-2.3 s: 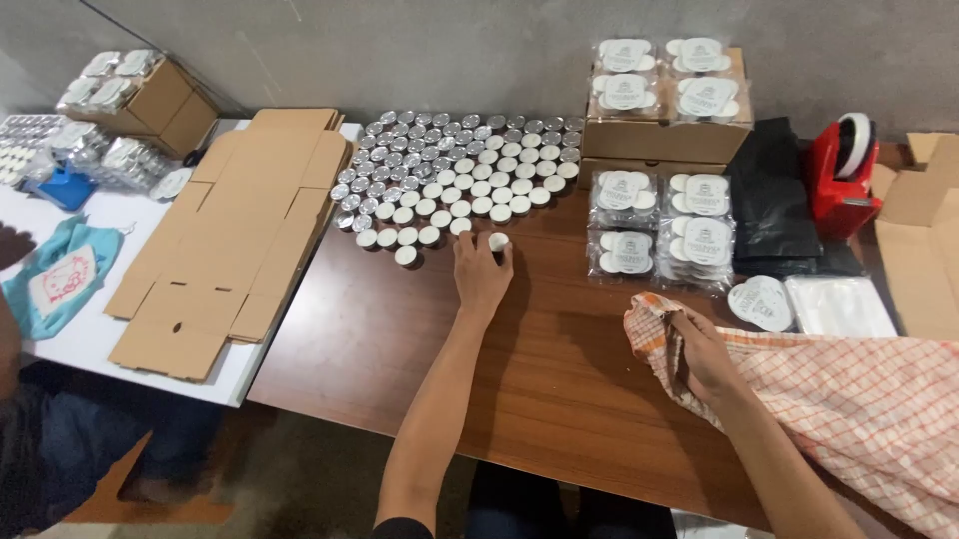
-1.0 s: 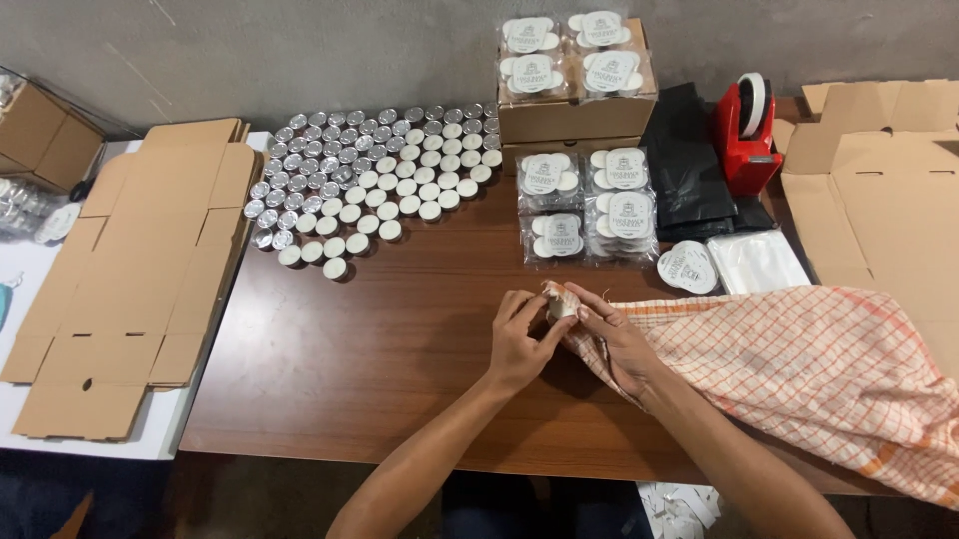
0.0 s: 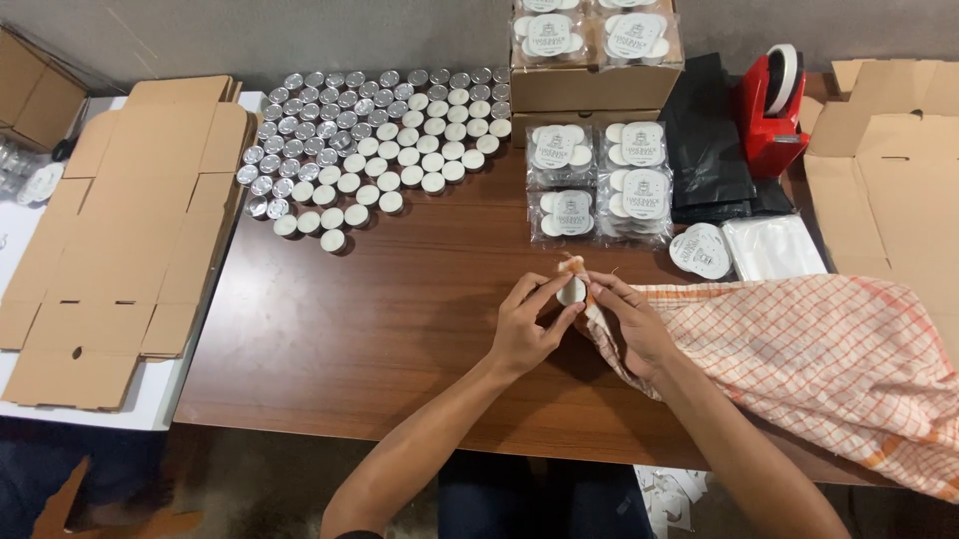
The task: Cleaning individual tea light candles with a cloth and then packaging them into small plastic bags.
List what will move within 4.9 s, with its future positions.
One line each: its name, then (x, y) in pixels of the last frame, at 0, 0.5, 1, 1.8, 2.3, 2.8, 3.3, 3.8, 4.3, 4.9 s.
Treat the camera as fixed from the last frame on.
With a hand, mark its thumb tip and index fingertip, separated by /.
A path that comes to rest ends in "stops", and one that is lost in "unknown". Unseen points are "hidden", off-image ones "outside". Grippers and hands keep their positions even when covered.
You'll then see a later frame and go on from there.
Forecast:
orange and white checked cloth: (802, 359) (791, 358) (784, 359) stops
left hand: (580, 303)/(570, 276) (577, 301)/(566, 279) (578, 304)/(562, 278) (583, 314)/(570, 287) (582, 314)/(563, 294) (580, 317)/(561, 299) (575, 310)/(565, 287) stops
right hand: (593, 290)/(582, 280) (591, 294)/(582, 283) (591, 304)/(581, 285) (597, 294)/(584, 289) (595, 298)/(589, 298) (597, 293)/(590, 286) (589, 310)/(588, 295) (595, 303)/(589, 295) (595, 295)/(583, 282) (595, 299)/(587, 296)

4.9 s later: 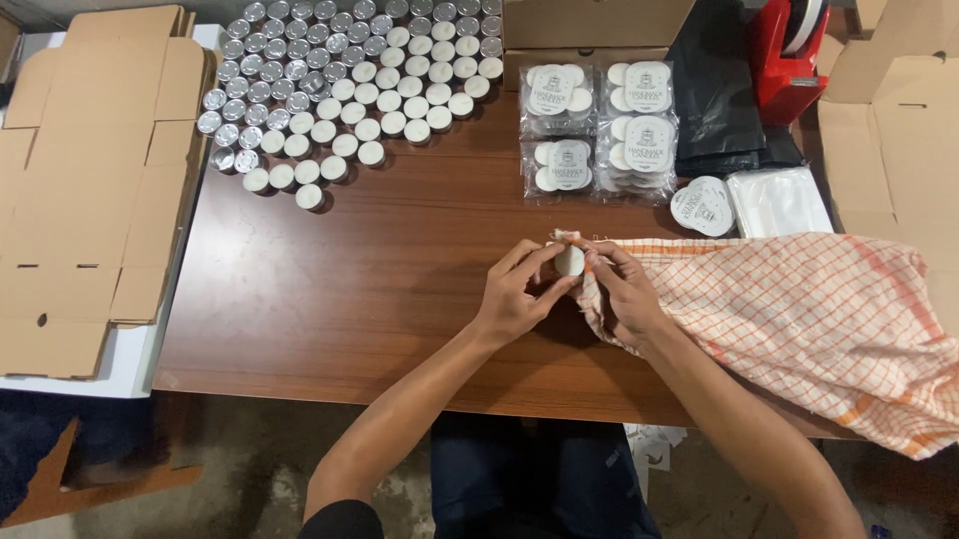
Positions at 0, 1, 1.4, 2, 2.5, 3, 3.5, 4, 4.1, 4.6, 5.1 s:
orange and white checked cloth: (782, 320) (793, 327) (792, 323) (807, 323) (798, 325) (793, 325) stops
white tea light candle: (569, 260) (550, 234) stops
white tea light candle: (417, 130) (417, 130) (417, 130) (421, 131) (539, 210) (585, 260) (584, 267) (575, 262) (574, 259) (583, 267) (588, 278)
left hand: (575, 275)/(565, 246) (557, 248)/(543, 222) (521, 210)/(492, 186) (437, 135)/(402, 128) (545, 227)/(528, 193) (592, 273)/(577, 242) (592, 280)/(581, 250) (583, 272)/(568, 244) (583, 271)/(569, 241) (586, 279)/(572, 252) (593, 287)/(578, 263)
right hand: (593, 261)/(585, 257) (626, 231)/(618, 217) (630, 231)/(622, 219) (623, 235)/(615, 223) (601, 242)/(592, 227) (606, 247)/(598, 245) (603, 253)/(592, 246) (593, 260)/(588, 247) (595, 261)/(596, 258) (603, 266)/(594, 251) (603, 269)/(596, 259)

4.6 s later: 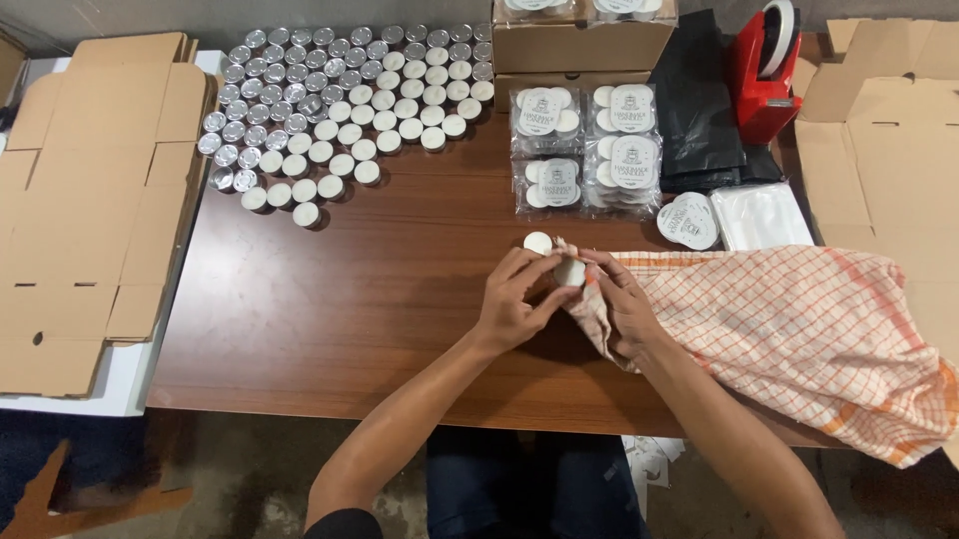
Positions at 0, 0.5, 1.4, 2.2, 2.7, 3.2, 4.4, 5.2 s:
white tea light candle: (536, 243) (536, 243) (536, 243) (536, 243) (536, 243) (559, 225) stops
white tea light candle: (571, 273) (577, 283) (561, 269) (561, 263) (511, 253) (536, 239) (527, 234) (527, 234)
white tea light candle: (367, 172) (367, 172) (367, 172) (367, 172) (367, 172) (367, 172) (396, 191) (571, 267)
left hand: (575, 285)/(561, 259) (582, 293)/(567, 270) (571, 281)/(559, 253) (569, 276)/(556, 245) (522, 268)/(504, 244) (549, 252)/(526, 227) (414, 195)/(388, 188) (576, 285)/(564, 248)
right hand: (593, 273)/(584, 259) (593, 276)/(585, 267) (585, 276)/(586, 272) (597, 260)/(584, 253) (615, 246)/(609, 233) (609, 246)/(601, 233) (603, 249)/(595, 237) (589, 274)/(579, 241)

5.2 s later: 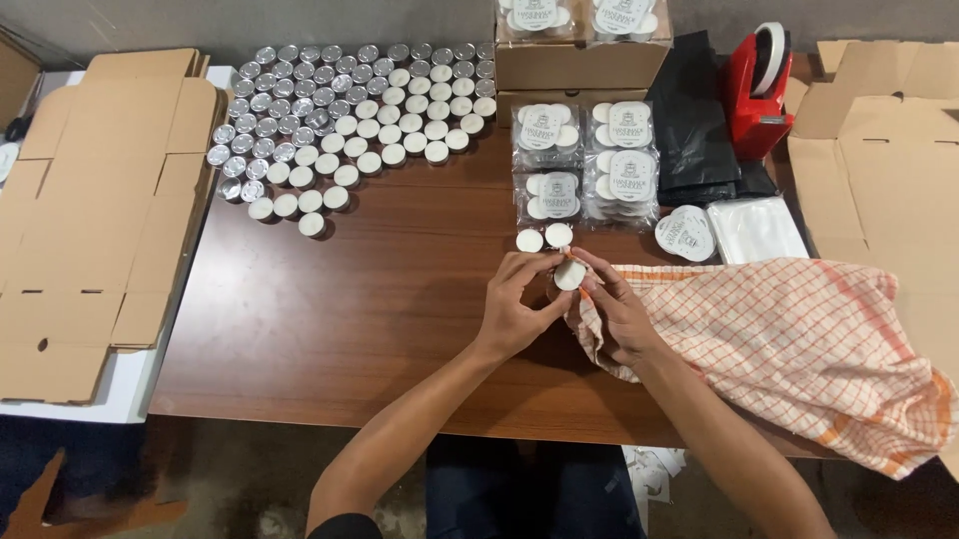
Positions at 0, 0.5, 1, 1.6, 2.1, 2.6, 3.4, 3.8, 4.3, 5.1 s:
white tea light candle: (569, 274) (560, 270) (563, 277) (565, 283) (567, 283) (562, 280) (566, 291) (557, 279) (562, 285) (530, 246)
left hand: (574, 293)/(563, 256) (565, 287)/(551, 258) (570, 291)/(556, 264) (570, 294)/(556, 269) (572, 295)/(561, 269) (566, 291)/(557, 265) (573, 302)/(562, 272) (567, 292)/(546, 267) (568, 297)/(553, 269) (542, 261)/(524, 234)
right hand: (587, 282)/(578, 250) (580, 279)/(581, 277) (581, 282)/(574, 256) (585, 278)/(588, 281) (588, 283)/(581, 267) (578, 288)/(580, 270) (585, 286)/(583, 282) (580, 292)/(577, 272) (584, 295)/(585, 280) (610, 258)/(597, 251)

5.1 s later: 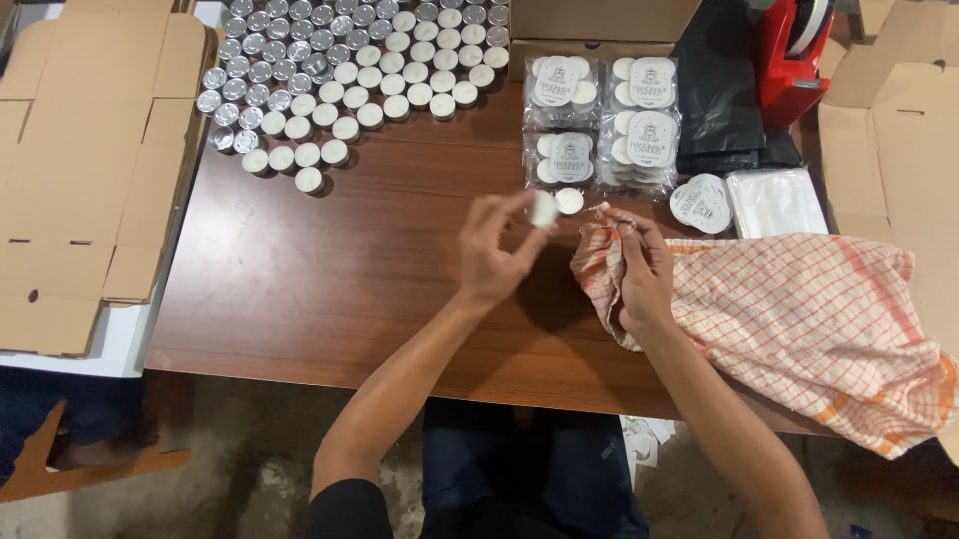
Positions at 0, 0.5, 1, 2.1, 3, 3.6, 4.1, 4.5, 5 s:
orange and white checked cloth: (779, 320) (789, 326) (818, 333) (810, 335) (805, 327) (797, 325) (781, 314) (787, 322) (788, 326)
white tea light candle: (542, 210) (518, 222) (537, 219) (536, 211) stops
white tea light candle: (442, 105) (442, 105) (442, 105) (442, 105) (442, 105) (448, 107) (450, 115) (560, 231) (565, 242)
left hand: (551, 227)/(535, 197) (526, 238)/(509, 211) (537, 232)/(517, 194) (532, 226)/(515, 182) (452, 147)/(436, 138) (461, 117)/(434, 111) (461, 122)/(438, 114) (569, 252)/(552, 219) (573, 262)/(554, 229)
right hand: (623, 226)/(610, 218) (624, 228)/(613, 215) (627, 233)/(615, 219) (608, 236)/(595, 222) (601, 234)/(586, 222) (602, 240)/(589, 226) (605, 237)/(591, 224) (599, 234)/(594, 211) (582, 249)/(575, 218)

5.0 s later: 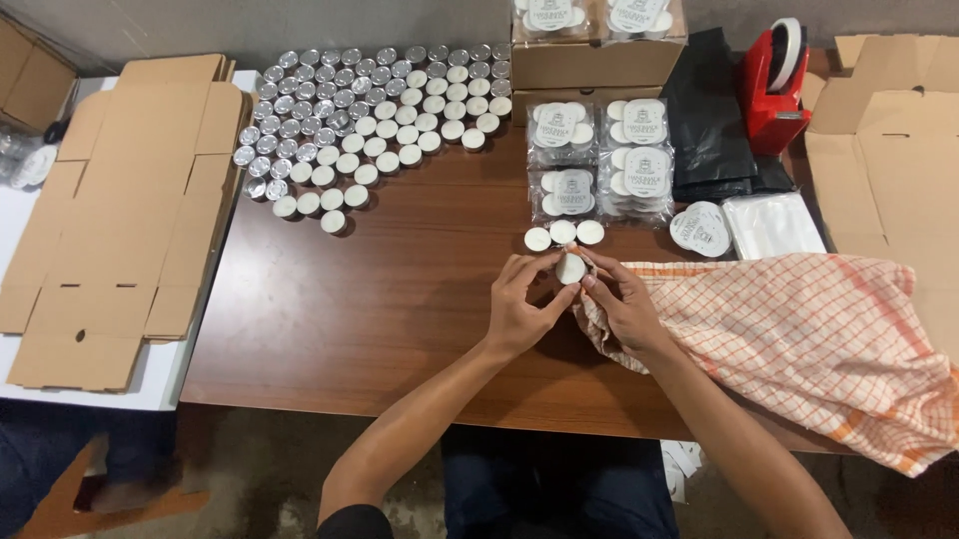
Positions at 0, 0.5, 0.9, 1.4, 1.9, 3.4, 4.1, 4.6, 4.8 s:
left hand: (578, 285)/(559, 256) (576, 283)/(562, 256) (574, 291)/(569, 265) (579, 294)/(569, 269) (581, 298)/(571, 272) (572, 288)/(567, 261) stops
right hand: (586, 274)/(578, 246) (588, 270)/(578, 243) (594, 283)/(582, 264) (596, 282)/(583, 260) (598, 282)/(589, 276) (591, 283)/(593, 275) (596, 278)/(594, 279) (588, 290)/(590, 280) (578, 294)/(577, 267)

